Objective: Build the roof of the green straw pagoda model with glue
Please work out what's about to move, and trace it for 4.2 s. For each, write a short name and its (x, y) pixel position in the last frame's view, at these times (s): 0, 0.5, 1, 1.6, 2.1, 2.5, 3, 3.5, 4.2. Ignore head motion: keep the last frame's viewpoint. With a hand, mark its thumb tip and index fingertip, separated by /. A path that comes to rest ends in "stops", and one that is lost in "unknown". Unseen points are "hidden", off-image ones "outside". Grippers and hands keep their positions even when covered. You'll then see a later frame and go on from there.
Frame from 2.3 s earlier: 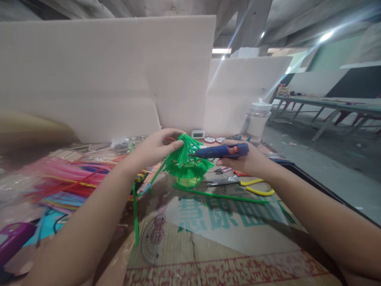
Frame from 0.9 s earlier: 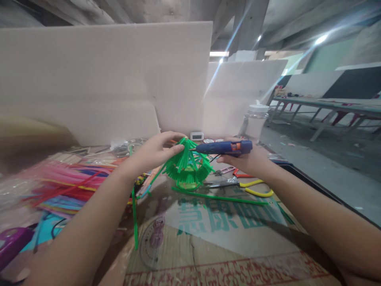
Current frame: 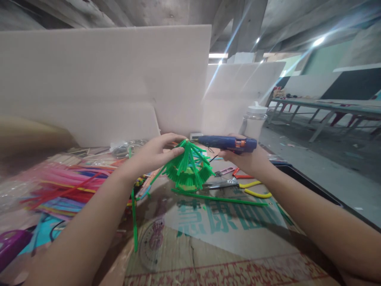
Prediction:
blue hot glue gun: (231, 144) (230, 145) (227, 150) (223, 154) (224, 143) (215, 144) (212, 146) (213, 153) (213, 160)
left hand: (185, 149)/(188, 142) (182, 147)/(186, 141) (182, 146)/(186, 141) (183, 145)/(185, 140) (186, 166)/(184, 137) (181, 174)/(181, 138) (180, 173)/(178, 140) (172, 151)/(168, 135) (172, 144)/(169, 137)
right hand: (216, 151)/(223, 152) (214, 155)/(218, 155) (214, 161)/(215, 155) (213, 165)/(210, 157) (218, 149)/(218, 147) (210, 150)/(210, 147) (207, 153)/(209, 150) (224, 148)/(227, 147) (215, 165)/(212, 162)

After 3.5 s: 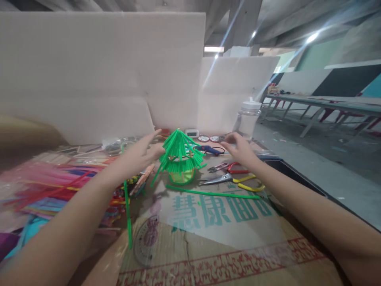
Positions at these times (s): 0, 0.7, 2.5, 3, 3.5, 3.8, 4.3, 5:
long green straw: (213, 194) (213, 194) (193, 194) (205, 194) (213, 176) (210, 185) (205, 185) (205, 188)
right hand: (219, 145)/(222, 143) (210, 161)/(207, 158) (199, 193)/(195, 186) (199, 195)/(199, 198) (197, 155)/(200, 166) (193, 161)/(195, 171) (189, 163)/(191, 174) (188, 164)/(191, 174)

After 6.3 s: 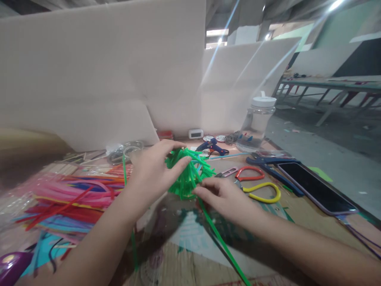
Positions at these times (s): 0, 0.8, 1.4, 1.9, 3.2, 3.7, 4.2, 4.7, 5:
left hand: (187, 156)/(186, 148) (187, 157)/(195, 147) (186, 155)/(192, 147) (184, 151)/(186, 143) (186, 151)/(187, 145) (185, 150)/(186, 145) (184, 152)/(188, 145) (188, 155)/(192, 146) (189, 155)/(192, 146)
right hand: (193, 190)/(202, 204) (196, 156)/(194, 156) (198, 153)/(197, 154) (194, 183)/(199, 193) (198, 176)/(193, 169) (195, 174)/(190, 170) (195, 152)/(193, 151) (195, 155)/(193, 155) (194, 156)/(193, 155)

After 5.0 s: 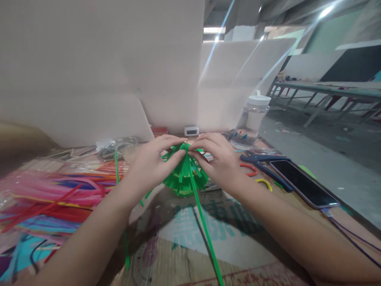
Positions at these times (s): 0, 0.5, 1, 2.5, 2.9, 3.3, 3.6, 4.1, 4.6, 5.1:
green straw pagoda model: (186, 170) (181, 167) (181, 169) (182, 175) (183, 175) (184, 176) (184, 177) (183, 174) (183, 175) (178, 172)
left hand: (185, 151)/(188, 142) (179, 145)/(178, 137) (182, 148)/(182, 144) (178, 148)/(186, 141) (180, 149)/(187, 142) (180, 149)/(185, 142) (180, 150)/(185, 143) (179, 147)/(183, 142) (181, 148)/(185, 142) (178, 146)/(180, 140)
right hand: (191, 151)/(189, 151) (197, 157)/(202, 167) (186, 178)/(196, 187) (190, 147)/(188, 148) (193, 147)/(187, 147) (191, 155)/(187, 149) (194, 142)/(194, 143) (206, 137)/(200, 136) (185, 150)/(184, 150) (194, 172)/(207, 185)

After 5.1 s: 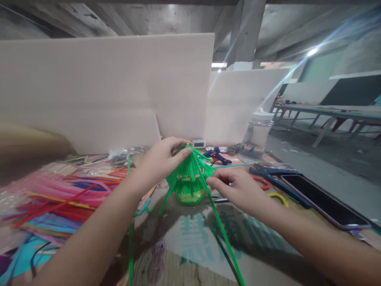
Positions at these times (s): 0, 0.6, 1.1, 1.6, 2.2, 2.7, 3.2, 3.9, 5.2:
long green straw: (217, 216) (214, 222) (218, 222) (221, 224) (221, 223) (219, 221) (216, 221) (216, 219) (214, 224)
left hand: (191, 149)/(192, 146) (199, 153)/(195, 152) (197, 153)/(195, 152) (200, 155)/(197, 154) (198, 153)/(196, 153) (196, 152)/(195, 152) (197, 152)/(195, 150) (199, 152)/(196, 152) (198, 154)/(198, 149)
right hand: (206, 175)/(219, 189) (198, 183)/(199, 194) (205, 173)/(214, 187) (218, 162)/(213, 164) (248, 148)/(249, 152) (218, 172)/(223, 182) (197, 187)/(204, 196) (208, 176)/(205, 173) (231, 181)/(224, 179)

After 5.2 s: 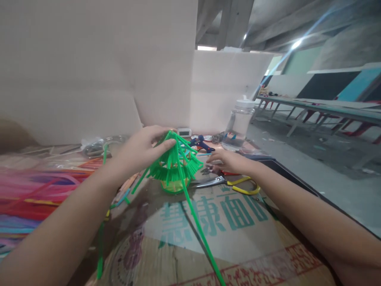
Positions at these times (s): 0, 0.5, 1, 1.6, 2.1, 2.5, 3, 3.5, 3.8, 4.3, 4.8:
blue hot glue gun: (201, 143) (201, 143) (201, 143) (201, 143) (201, 143) (198, 142) (211, 132) (201, 146) (185, 169) (205, 146) (214, 137)
green straw pagoda model: (175, 163) (164, 158) (165, 157) (165, 158) (165, 158) (165, 157) (164, 158) (163, 158) (163, 158) (162, 158) (166, 159)
long green straw: (192, 208) (183, 204) (183, 203) (183, 204) (183, 203) (183, 202) (183, 202) (182, 203) (185, 205) (192, 193) (191, 192)
left hand: (177, 141)/(179, 136) (165, 135)/(169, 130) (166, 134)/(171, 129) (165, 134)/(170, 125) (163, 135)/(169, 124) (164, 137)/(168, 125) (166, 133)/(167, 129) (165, 133)/(165, 131) (165, 133)/(166, 131) (164, 134)/(165, 131) (161, 160)/(172, 144)
right hand: (213, 168)/(207, 166) (229, 181)/(219, 176) unknown

